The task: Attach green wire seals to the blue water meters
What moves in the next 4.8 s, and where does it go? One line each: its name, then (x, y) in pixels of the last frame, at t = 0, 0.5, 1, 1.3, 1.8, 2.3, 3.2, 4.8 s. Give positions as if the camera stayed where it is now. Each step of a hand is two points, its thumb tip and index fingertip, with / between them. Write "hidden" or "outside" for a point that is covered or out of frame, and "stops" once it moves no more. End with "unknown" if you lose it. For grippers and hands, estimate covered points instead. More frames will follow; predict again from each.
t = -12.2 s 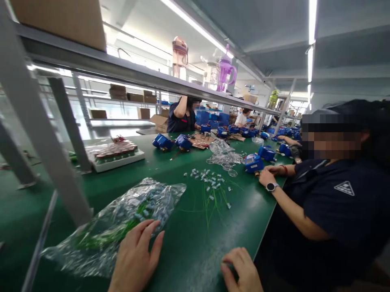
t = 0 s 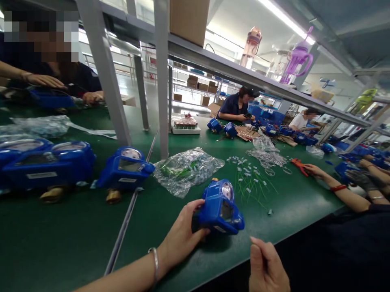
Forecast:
blue water meter: (219, 209) (212, 205) (209, 204) (210, 204) (209, 204) (210, 203) (210, 203) (221, 197)
green wire seal with pale blue tag: hidden (219, 219) (212, 217) (211, 218) (211, 220) (215, 219) (214, 219) (224, 250)
left hand: (205, 227)/(204, 201) (202, 227)/(204, 212) (200, 225)/(204, 215) (200, 224)/(205, 215) (200, 223)/(205, 216) (200, 222)/(205, 216) (199, 223)/(205, 216) (196, 262)/(195, 264)
right hand: (254, 248)/(250, 240) (222, 228)/(222, 226) (217, 221)/(219, 222) (217, 222)/(219, 223) (216, 225)/(217, 225) (218, 223)/(219, 224) (217, 222)/(219, 224) (230, 260)/(232, 251)

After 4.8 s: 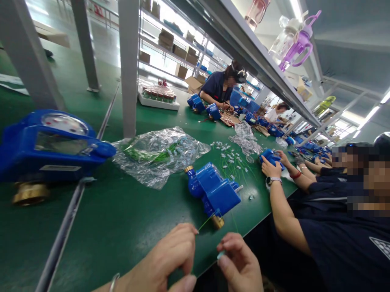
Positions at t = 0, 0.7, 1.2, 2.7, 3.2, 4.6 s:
green wire seal with pale blue tag: (220, 255) (225, 254) (223, 255) (220, 255) (215, 255) (213, 257)
left hand: (190, 282)/(189, 285) (211, 252)/(212, 261) (214, 254)/(217, 266) (205, 254)/(212, 251) (212, 255)/(215, 238) (215, 252)/(214, 271)
right hand: (223, 261)/(225, 251) (225, 266)/(239, 247) (222, 269)/(235, 247) (220, 270)/(233, 245) (216, 273)/(230, 247) (211, 270)/(208, 251)

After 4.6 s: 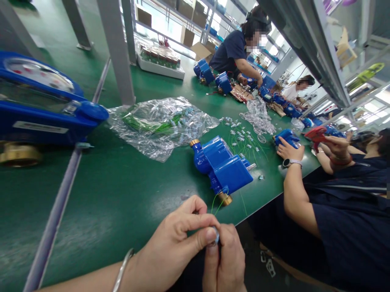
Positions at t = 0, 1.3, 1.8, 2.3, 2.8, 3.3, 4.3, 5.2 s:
blue water meter: (222, 167) (187, 177) (169, 161) stops
green wire seal with pale blue tag: (216, 234) (194, 222) (176, 242) (173, 247) (171, 236) (169, 242) (170, 226) (171, 219)
left hand: (219, 231)/(217, 249) (212, 269)/(207, 272) (175, 236)/(172, 225) (171, 248)/(155, 280) (169, 244)/(162, 266) (168, 236)/(158, 264) (171, 220)/(159, 246) (171, 208)/(162, 234)
right hand: (213, 245)/(211, 228) (199, 191)/(221, 170) (195, 240)/(189, 228) (179, 259)/(168, 263) (178, 250)/(170, 260) (172, 255)/(164, 255) (177, 231)/(169, 237) (180, 216)/(173, 233)

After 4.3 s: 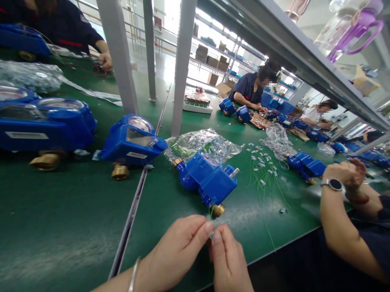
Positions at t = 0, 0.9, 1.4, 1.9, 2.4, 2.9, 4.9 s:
green wire seal with pale blue tag: (211, 232) (211, 227) (214, 217) (213, 212) (214, 211) (213, 209) hidden
left hand: (213, 225)/(204, 246) (213, 216)/(205, 237) (215, 212)/(207, 232) (215, 204)/(207, 220) (214, 202)/(210, 219) (216, 199)/(212, 216) unknown
right hand: (216, 237)/(209, 243) (217, 226)/(211, 240) (215, 226)/(211, 233) (215, 222)/(213, 215) (212, 217)/(210, 215) (219, 205)/(212, 219) unknown

